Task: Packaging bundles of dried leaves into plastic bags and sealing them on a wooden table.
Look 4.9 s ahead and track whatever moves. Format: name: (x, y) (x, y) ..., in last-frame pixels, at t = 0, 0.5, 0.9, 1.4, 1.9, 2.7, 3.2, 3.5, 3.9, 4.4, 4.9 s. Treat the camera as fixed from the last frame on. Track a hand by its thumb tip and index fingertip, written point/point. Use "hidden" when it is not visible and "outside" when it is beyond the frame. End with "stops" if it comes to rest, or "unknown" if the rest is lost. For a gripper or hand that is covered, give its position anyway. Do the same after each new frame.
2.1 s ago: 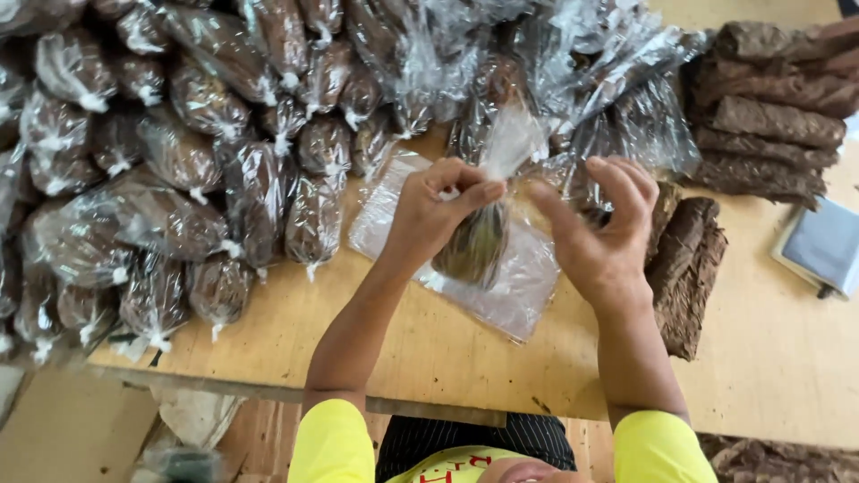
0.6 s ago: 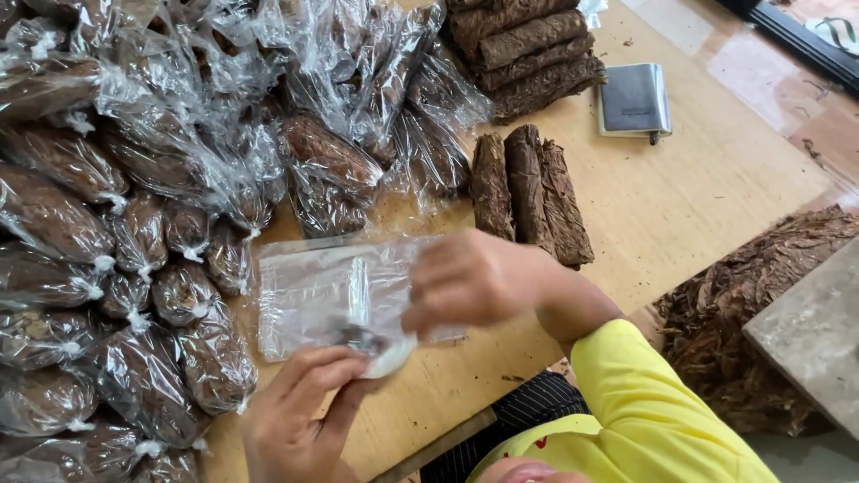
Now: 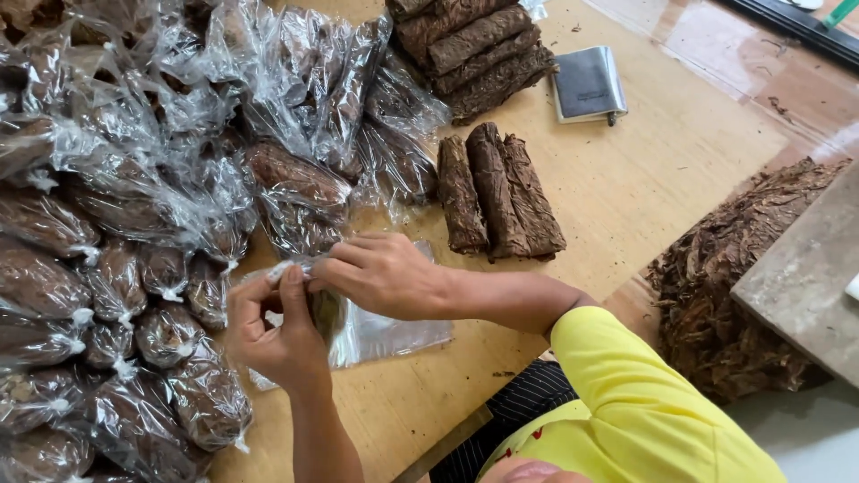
clear plastic bag of dried leaves: (323, 311) (335, 359) (423, 385) (381, 342) (394, 350) (359, 346) (366, 332) (372, 346) (352, 338) (337, 355) (337, 357)
left hand: (291, 268)/(281, 279) (308, 344)/(297, 337) (339, 375)/(332, 371) (338, 342)/(327, 338) (353, 352)/(349, 352) (311, 313)/(307, 318) (314, 311)/(304, 315) (303, 310)/(299, 310) (312, 304)/(304, 310) (309, 290)/(297, 285) (321, 304)/(314, 303)
right hand: (319, 288)/(322, 278) (337, 359)/(325, 349) (355, 382)/(335, 373) (352, 333)/(334, 313) (372, 338)/(358, 335) (332, 322)/(329, 305) (327, 308)/(330, 298) (325, 309)/(325, 294) (324, 290)/(310, 273) (318, 278)/(315, 268) (328, 301)/(327, 295)

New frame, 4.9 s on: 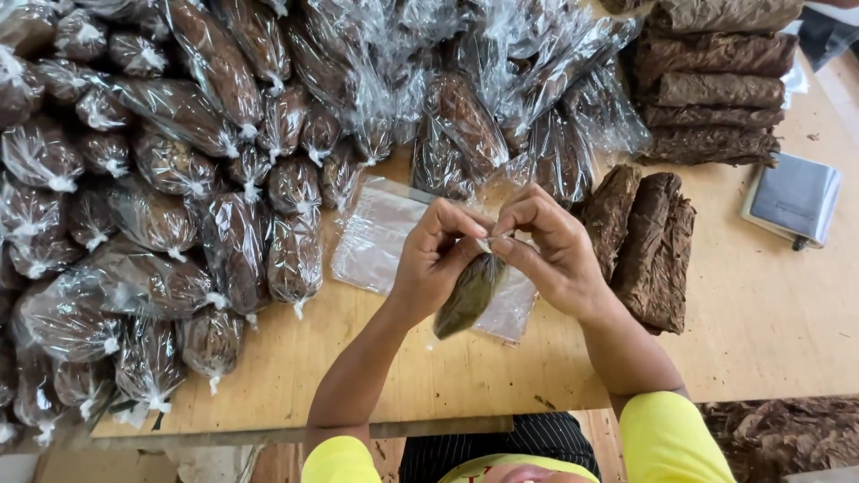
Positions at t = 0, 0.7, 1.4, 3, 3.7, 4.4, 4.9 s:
clear plastic bag of dried leaves: (470, 293) (471, 296) (463, 300) (493, 261) (496, 263) (544, 223) (538, 249)
left hand: (483, 238)/(478, 234) (487, 241)/(483, 229) (481, 233)/(489, 218) (437, 187)/(442, 177) (431, 210)/(417, 205) unknown
right hand: (496, 240)/(497, 235) (495, 236)/(499, 226) (495, 214)/(497, 214) (475, 258)/(460, 204) (521, 327)/(490, 203) (576, 255)/(603, 188) (658, 237)/(650, 219)

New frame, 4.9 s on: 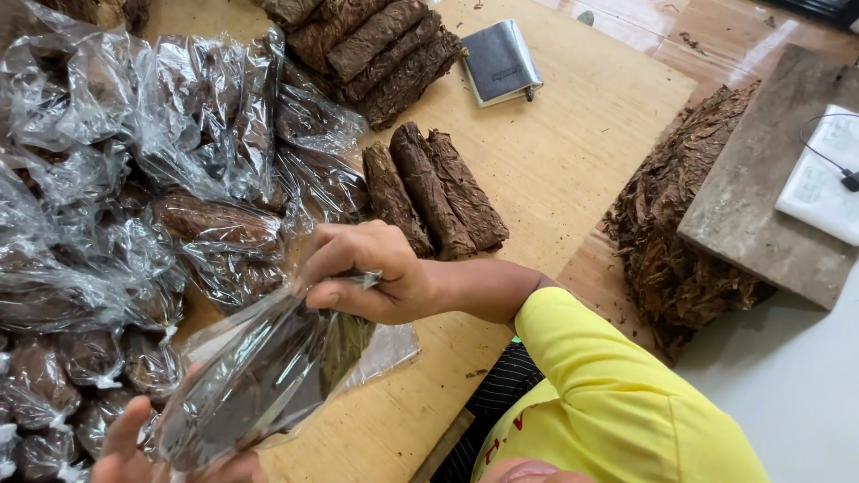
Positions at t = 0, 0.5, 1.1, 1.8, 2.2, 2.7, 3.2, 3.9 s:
clear plastic bag of dried leaves: (266, 372) (271, 363) (243, 342) (191, 321) (192, 302) (203, 298) (189, 318) (201, 364)
left hand: (258, 466)/(113, 448) (255, 388)/(222, 391) (214, 380)/(181, 383) (160, 369)/(117, 370) (83, 435)/(51, 377) (96, 405)/(103, 390) (158, 359)/(72, 355) (194, 388)/(105, 356)
right hand: (315, 301)/(306, 285) (285, 285)/(290, 300) (262, 263)/(244, 250) (255, 265)/(214, 213) (246, 229)/(237, 216) (235, 236)/(235, 216) (222, 253)/(215, 238) (253, 375)/(173, 315)

